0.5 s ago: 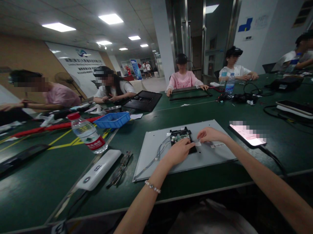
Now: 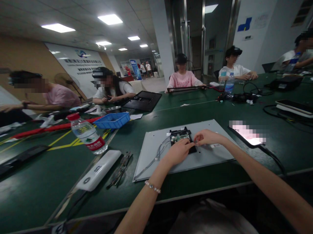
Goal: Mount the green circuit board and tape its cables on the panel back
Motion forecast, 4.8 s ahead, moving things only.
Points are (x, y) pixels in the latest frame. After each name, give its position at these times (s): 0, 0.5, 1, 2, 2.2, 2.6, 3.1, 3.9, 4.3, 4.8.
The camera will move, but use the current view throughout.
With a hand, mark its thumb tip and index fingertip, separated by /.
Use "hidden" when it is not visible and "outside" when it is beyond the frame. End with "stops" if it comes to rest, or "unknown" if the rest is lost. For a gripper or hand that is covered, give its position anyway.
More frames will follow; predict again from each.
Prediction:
long white tape strip: (197, 144) (197, 144) (199, 134) (197, 135) (197, 135) (197, 135) (201, 132) (202, 133) hidden hidden
short white tape piece: hidden hidden hidden (186, 129) (194, 126) (194, 128) (194, 128) (194, 127) (194, 127) (189, 128)
left hand: (189, 148)/(196, 146) (189, 148)/(197, 145) (188, 145)/(192, 141) (191, 155)/(192, 142) stops
right hand: (198, 145)/(195, 143) (197, 145)/(196, 144) (207, 132)/(206, 131) (184, 125)/(183, 127) (194, 125)/(193, 127) (197, 132)/(195, 129) (205, 133)/(204, 131) (195, 127)/(195, 128) (195, 126)/(196, 128) (185, 130)/(184, 131)

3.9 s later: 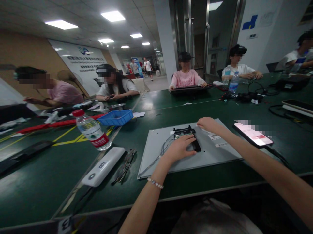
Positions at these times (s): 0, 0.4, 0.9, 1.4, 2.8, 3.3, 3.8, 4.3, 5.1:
long white tape strip: (205, 132) hidden hidden hidden (206, 130) (207, 131) (199, 138) (200, 142) (200, 143)
short white tape piece: (198, 125) (198, 126) (192, 127) (187, 128) hidden hidden hidden hidden hidden
left hand: (195, 153)/(196, 140) (196, 154)/(197, 140) (195, 153)/(197, 141) (196, 153)/(197, 140) (196, 153)/(197, 138) (196, 153)/(197, 139) (190, 137)/(190, 129) (197, 148)/(202, 142) (199, 150)/(201, 146)
right hand: (198, 126)/(199, 127) (199, 125)/(199, 126) (188, 128)/(188, 129) (187, 127)/(186, 129) (210, 134)/(212, 132) (214, 132)/(212, 131) (206, 133)/(204, 135) (202, 139)/(200, 141) (201, 143)/(198, 142)

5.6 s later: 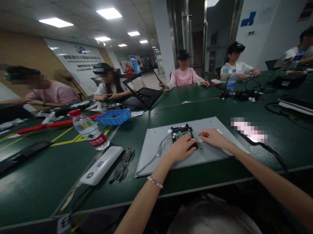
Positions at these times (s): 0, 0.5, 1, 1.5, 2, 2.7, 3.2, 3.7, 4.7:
long white tape strip: (199, 140) (201, 130) (205, 131) (203, 130) stops
short white tape piece: (170, 131) (170, 131) (170, 131) hidden hidden (166, 133) (166, 133) (163, 127) (171, 129)
left hand: (195, 148)/(198, 143) (187, 138)/(189, 131) (171, 132)/(170, 132) (172, 131)/(170, 130) (170, 132)/(171, 131) (162, 134)/(169, 130) (165, 134)/(167, 132) (162, 128)/(165, 128) (172, 130)/(171, 130)
right hand: (201, 137)/(199, 137) (208, 128)/(206, 128) (214, 129)/(213, 127) (208, 133)/(205, 131) stops

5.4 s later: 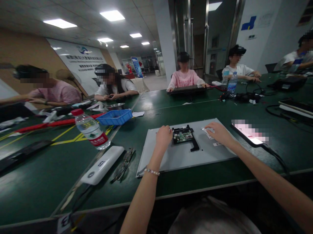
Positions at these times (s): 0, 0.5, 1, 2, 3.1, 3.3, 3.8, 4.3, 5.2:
short white tape piece: hidden hidden hidden (197, 124) (191, 124) hidden hidden hidden hidden
left hand: (170, 130)/(170, 131) (183, 135)/(176, 135) (183, 136)/(175, 132) (183, 135)/(176, 127) (182, 138)/(176, 131) stops
right hand: (207, 130)/(204, 129) (196, 127)/(192, 125) (185, 127)/(184, 129) (198, 125)/(196, 125) (193, 124)/(190, 124) (187, 125)/(185, 126) (188, 128)/(185, 129) (186, 127)/(184, 128) (200, 122)/(197, 122)

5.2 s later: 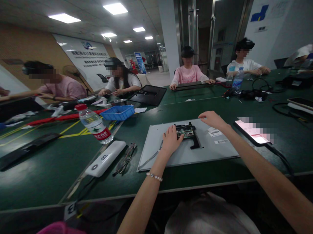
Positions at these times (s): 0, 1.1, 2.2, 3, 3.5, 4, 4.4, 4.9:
long white tape strip: hidden (201, 127) (195, 140) (198, 139) (199, 137) (211, 128) (208, 131) hidden
left hand: (182, 135)/(176, 126) (179, 130)/(177, 121) (205, 154)/(199, 141) stops
right hand: (201, 119)/(198, 119) (208, 124)/(205, 123) (199, 148)/(193, 140) (204, 137)/(200, 130) (203, 135)/(201, 136) (217, 125)/(216, 122) (208, 130)/(205, 125) (197, 126)/(195, 122)

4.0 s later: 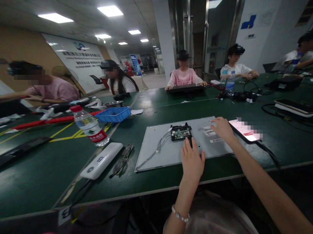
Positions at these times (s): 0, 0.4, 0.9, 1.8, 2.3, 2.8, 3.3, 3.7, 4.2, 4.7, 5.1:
left hand: (201, 151)/(193, 139) (201, 151)/(194, 139) (201, 152)/(194, 140) (202, 153)/(196, 140) (173, 127)/(169, 130) (170, 129)/(170, 132) (172, 128)/(170, 131) (170, 129)/(170, 131) (171, 128)/(172, 131) (166, 128)/(167, 128) (164, 132)/(167, 132)
right hand: (212, 125)/(211, 122) (203, 130)/(201, 125) (193, 126)/(191, 123) (197, 123)/(193, 122) (198, 125)/(197, 122) (202, 129)/(200, 127) (199, 125)/(198, 126) (198, 122)/(196, 123) (198, 122)/(196, 122) (195, 124)/(192, 123) (197, 126)/(192, 123)

